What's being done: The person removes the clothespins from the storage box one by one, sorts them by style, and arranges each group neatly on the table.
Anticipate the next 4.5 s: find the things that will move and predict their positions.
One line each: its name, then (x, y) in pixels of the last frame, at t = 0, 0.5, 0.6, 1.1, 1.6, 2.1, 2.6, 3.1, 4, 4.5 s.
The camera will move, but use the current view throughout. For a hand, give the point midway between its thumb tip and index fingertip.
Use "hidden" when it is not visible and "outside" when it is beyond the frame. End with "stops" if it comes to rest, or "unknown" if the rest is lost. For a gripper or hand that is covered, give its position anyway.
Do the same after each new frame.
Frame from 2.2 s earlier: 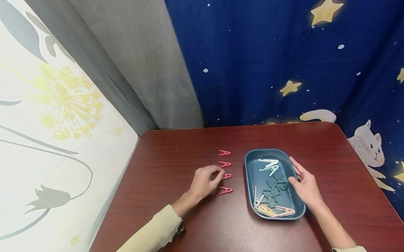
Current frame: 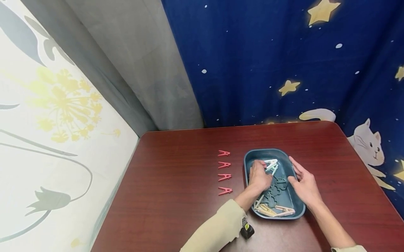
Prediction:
mint green clothespin: (273, 168) (275, 171) (275, 171) (282, 170) (285, 169) (286, 169) (271, 158) (236, 139) (207, 149) (207, 151)
left hand: (265, 171) (264, 171) (264, 170) (273, 166) (278, 163) (279, 166) (266, 159) (228, 140) (197, 149) (196, 152)

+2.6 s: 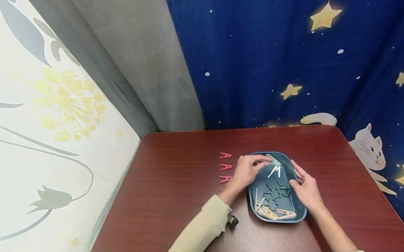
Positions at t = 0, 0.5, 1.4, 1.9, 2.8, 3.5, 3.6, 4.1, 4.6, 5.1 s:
mint green clothespin: (273, 160) (238, 141) (209, 150) (209, 153) stops
left hand: (268, 161) (230, 142) (199, 151) (198, 154) (196, 152) (207, 126) (217, 126) (261, 141) (270, 154) (271, 160)

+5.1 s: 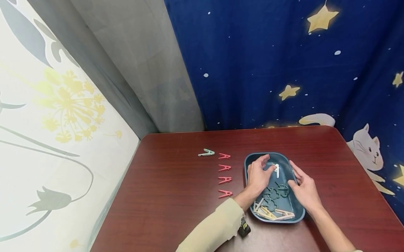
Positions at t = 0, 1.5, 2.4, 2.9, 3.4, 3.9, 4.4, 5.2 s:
white clothespin: (276, 170) (279, 170) (281, 167) (281, 165) (275, 156) (253, 148) (230, 145) (209, 159)
left hand: (270, 160) (269, 169) (274, 162) (274, 162) (266, 155) (244, 148) (219, 146) (199, 159)

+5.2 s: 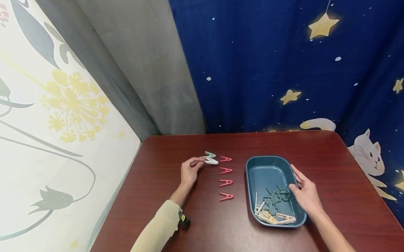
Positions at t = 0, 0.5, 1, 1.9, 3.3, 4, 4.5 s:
left hand: (201, 161) (198, 166) (196, 167) (186, 159) (275, 175) (288, 213) (286, 220)

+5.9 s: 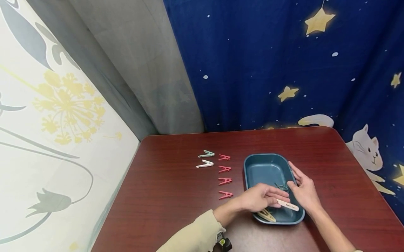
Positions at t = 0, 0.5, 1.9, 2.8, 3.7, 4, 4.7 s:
pale pink clothespin: (288, 205) (274, 185) (209, 168) (205, 176) stops
left hand: (281, 200) (264, 178) (196, 170) (193, 177) (194, 178) (194, 178) (191, 158)

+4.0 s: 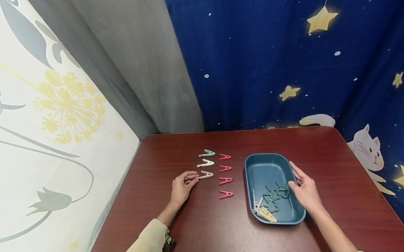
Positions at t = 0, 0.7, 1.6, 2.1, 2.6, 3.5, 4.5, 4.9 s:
pale yellow clothespin: (267, 215) (267, 215) (267, 215) (267, 215) (267, 215) (271, 218) (258, 174) (240, 159)
left hand: (194, 176) (192, 157) (255, 177) (265, 200) (265, 212) (262, 219) (249, 174) (229, 161)

